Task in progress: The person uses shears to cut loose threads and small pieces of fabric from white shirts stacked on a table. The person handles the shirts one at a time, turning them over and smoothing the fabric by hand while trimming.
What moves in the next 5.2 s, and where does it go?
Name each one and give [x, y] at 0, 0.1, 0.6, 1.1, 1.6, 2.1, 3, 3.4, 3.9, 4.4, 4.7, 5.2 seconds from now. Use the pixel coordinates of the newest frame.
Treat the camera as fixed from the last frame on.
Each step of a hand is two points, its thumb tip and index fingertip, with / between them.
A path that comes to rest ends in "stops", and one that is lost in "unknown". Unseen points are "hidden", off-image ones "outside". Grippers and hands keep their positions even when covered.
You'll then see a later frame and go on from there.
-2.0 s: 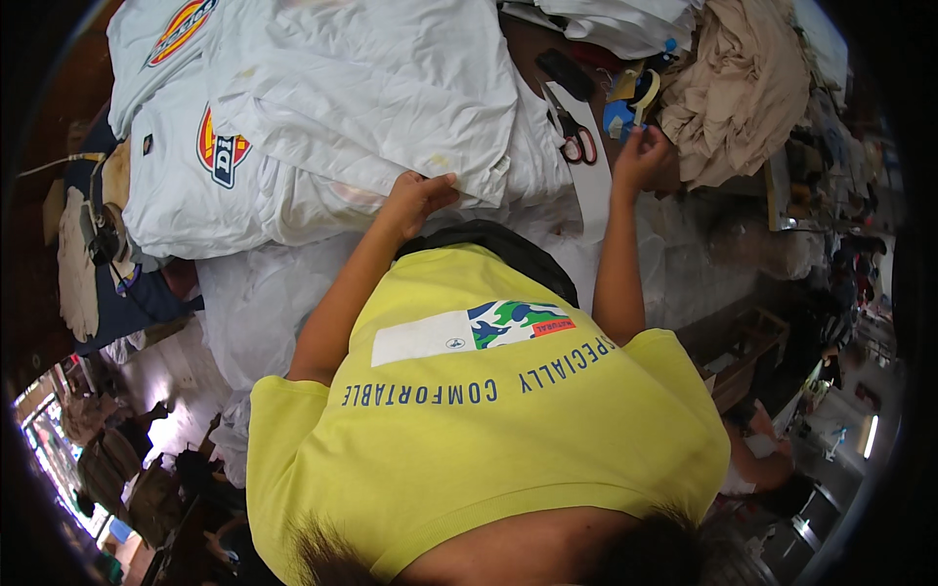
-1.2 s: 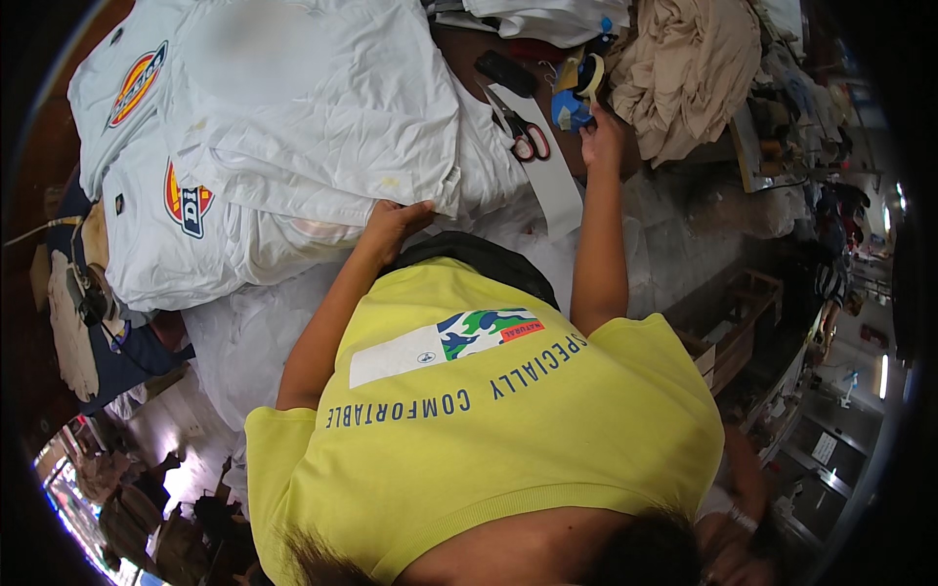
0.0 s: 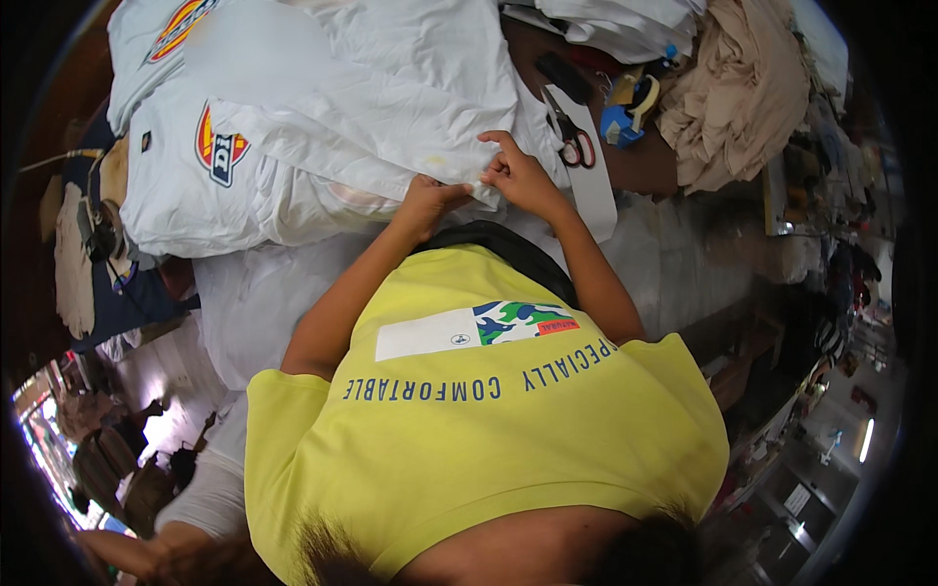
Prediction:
white Dickies T-shirt: [388, 88] [388, 89] [383, 88] [390, 90] [383, 82] [373, 79] [368, 80] [366, 86] [362, 93] [362, 76] [361, 77] [359, 83]
thin white fabric strip: hidden hidden hidden hidden hidden hidden hidden hidden hidden [377, 148] [377, 148] [479, 210]
left hand: [468, 188]/[467, 174] [470, 188]/[469, 178] [450, 161]/[454, 160] [307, 109]/[312, 103] [277, 115]/[277, 106] [258, 114]/[255, 101] [236, 139]/[224, 117] [234, 158]/[240, 134] [235, 205]/[224, 192] [237, 183]/[229, 179] [247, 169]/[240, 179] [250, 178]/[239, 185]
right hand: [486, 178]/[484, 141] [484, 178]/[483, 144] [487, 171]/[500, 146] [544, 168]/[558, 150] [561, 154]/[574, 140] [574, 150]/[584, 138] [584, 137]/[591, 131] [546, 166]/[560, 140] [577, 168]/[584, 141] [586, 87]/[593, 82] [420, 115]/[439, 109] [548, 210]/[557, 213]

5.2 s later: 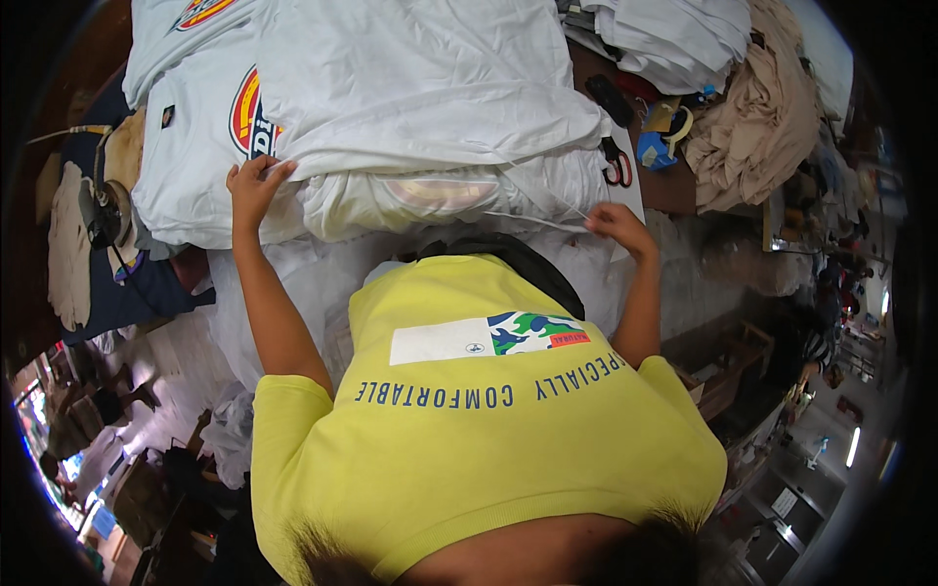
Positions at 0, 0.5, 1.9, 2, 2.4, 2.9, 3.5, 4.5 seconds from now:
white Dickies T-shirt: [418, 81] [422, 74] [429, 58] [424, 62] [408, 61] [398, 67] [411, 84] [435, 83]
left hand: [292, 165]/[276, 171] [282, 160]/[277, 162] [250, 151]/[246, 156] [252, 151]/[244, 158] [250, 167]/[238, 176] [206, 163]/[231, 141] [228, 198]/[232, 174] [288, 116]/[270, 112]
right hand: [588, 225]/[595, 227] [614, 177]/[613, 151] [660, 106]/[653, 108] [658, 106]/[651, 108] [659, 108]/[652, 109] [663, 111]/[655, 112] [660, 130]/[655, 130] [572, 70]/[572, 67]

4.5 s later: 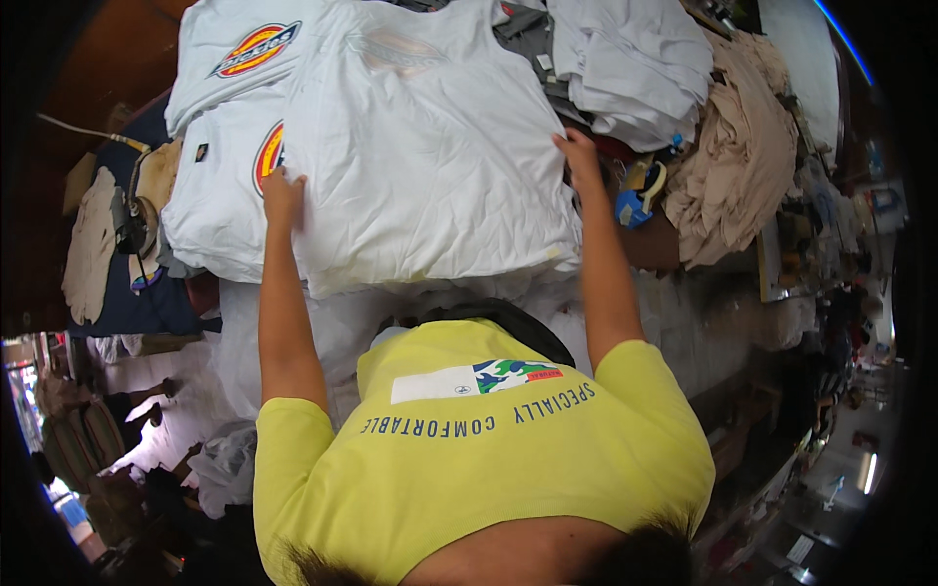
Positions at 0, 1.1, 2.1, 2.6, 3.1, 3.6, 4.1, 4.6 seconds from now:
white Dickies T-shirt: [428, 154] [439, 173] [442, 185] [381, 214] [374, 174] [332, 199] [392, 128] [355, 236]
left hand: [301, 174]/[287, 169] [293, 127]/[294, 124] [325, 180]/[308, 177] [148, 222]/[129, 201] [164, 219]/[140, 195] [61, 218]/[60, 199] [101, 140]/[98, 122] unknown
right hand: [549, 138]/[550, 135] [542, 167]/[553, 157] [560, 151]/[566, 146] [689, 132]/[685, 111] [636, 70]/[628, 49] [663, 17]/outside outside [832, 126]/[835, 125]

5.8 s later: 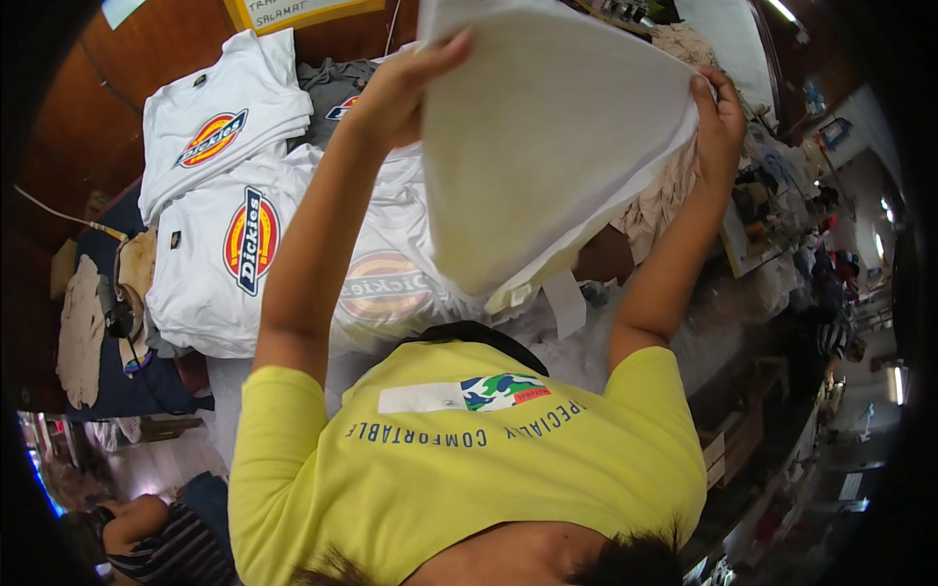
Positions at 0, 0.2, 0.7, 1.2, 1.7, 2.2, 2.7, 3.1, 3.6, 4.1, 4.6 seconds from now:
white Dickies T-shirt: [542, 154] [570, 167] [697, 265] [549, 74] [542, 107] stops
white Dickies T-shirt: [388, 271] [388, 271] [388, 271] [388, 271] [389, 241] [464, 331] [431, 308] [374, 252] [376, 239] [368, 231] [373, 220]
left hand: [476, 50]/[499, 52] [678, 66]/[655, 75] [626, 348]/[661, 350] [309, 329]/[301, 311] [322, 298]/[305, 287] [346, 338]/[341, 330] [250, 359]/[251, 337] [187, 138]/[174, 119] [261, 285]/[250, 285] [229, 239]/[219, 237] [385, 289]/[383, 269]
right hand: [699, 81]/[696, 72] [693, 166]/[721, 156] [629, 162]/[650, 145] [497, 88]/[503, 89] [445, 282]/[440, 274] [588, 293]/[580, 275] [645, 232]/[646, 219] [513, 29]/[529, 5] [493, 219]/[502, 215] [492, 183]/[499, 176] [489, 276]/[501, 245]

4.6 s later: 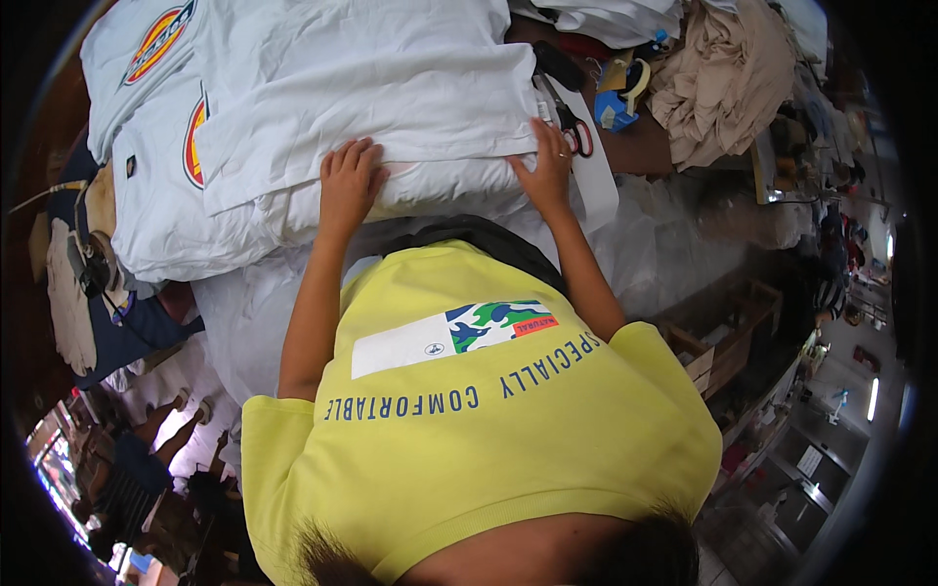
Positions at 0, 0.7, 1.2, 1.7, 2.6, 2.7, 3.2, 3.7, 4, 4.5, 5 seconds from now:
white Dickies T-shirt: [366, 88] [386, 76] [367, 82] [366, 91] [356, 91] [355, 93] [354, 92] [354, 87] [351, 86] stops
black and red handled shears: [567, 120] [565, 116] [573, 137] [521, 140] [478, 172] [476, 168] [475, 169] [460, 158] [470, 161] [458, 154] [439, 149]
left hand: [383, 170]/[380, 146] [379, 157]/[382, 149] [326, 150]/[324, 147] [384, 135]/[385, 141] [419, 155]/[408, 141] [421, 155]/[406, 137] [424, 153]/[408, 132] [422, 153]/[402, 127] [408, 144]/[386, 120] [409, 145]/[382, 121] [402, 145]/[371, 124]
right hand: [512, 155]/[530, 121] [563, 135]/[576, 116] [567, 154]/[569, 137] [528, 164]/[517, 130] [491, 206]/[495, 157] [487, 203]/[493, 154] [492, 200]/[489, 156] [477, 193]/[477, 142] [486, 192]/[483, 149] [473, 192]/[474, 145] [458, 190]/[460, 135]

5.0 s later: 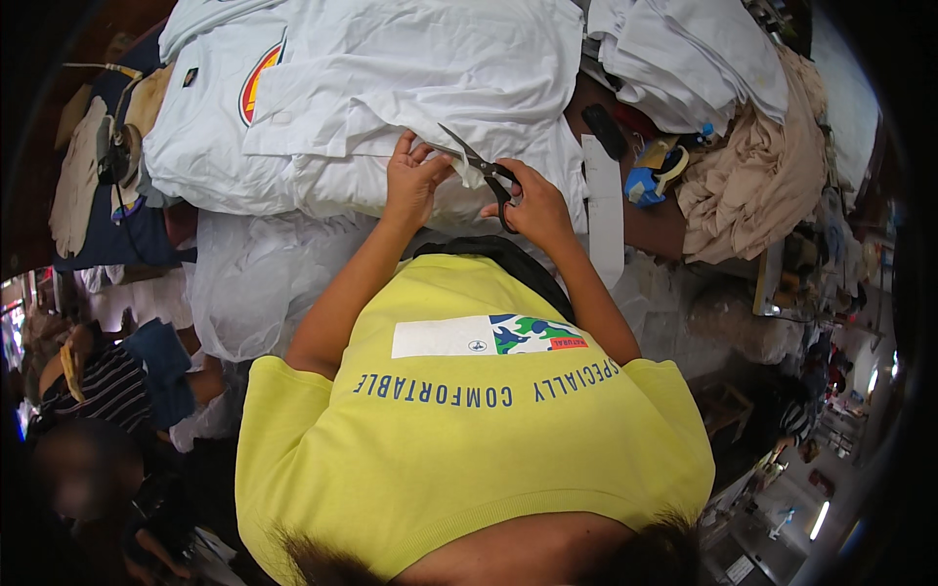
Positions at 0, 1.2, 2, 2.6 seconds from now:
black and red handled shears: [485, 167] [501, 172] [495, 177] [513, 158]
left hand: [448, 156]/[427, 128] [451, 154]/[430, 130] [455, 161]/[436, 135] [490, 175]/[474, 126]
right hand: [484, 215]/[502, 166] [495, 216]/[515, 173] [489, 218]/[508, 179] [494, 184]/[521, 151]

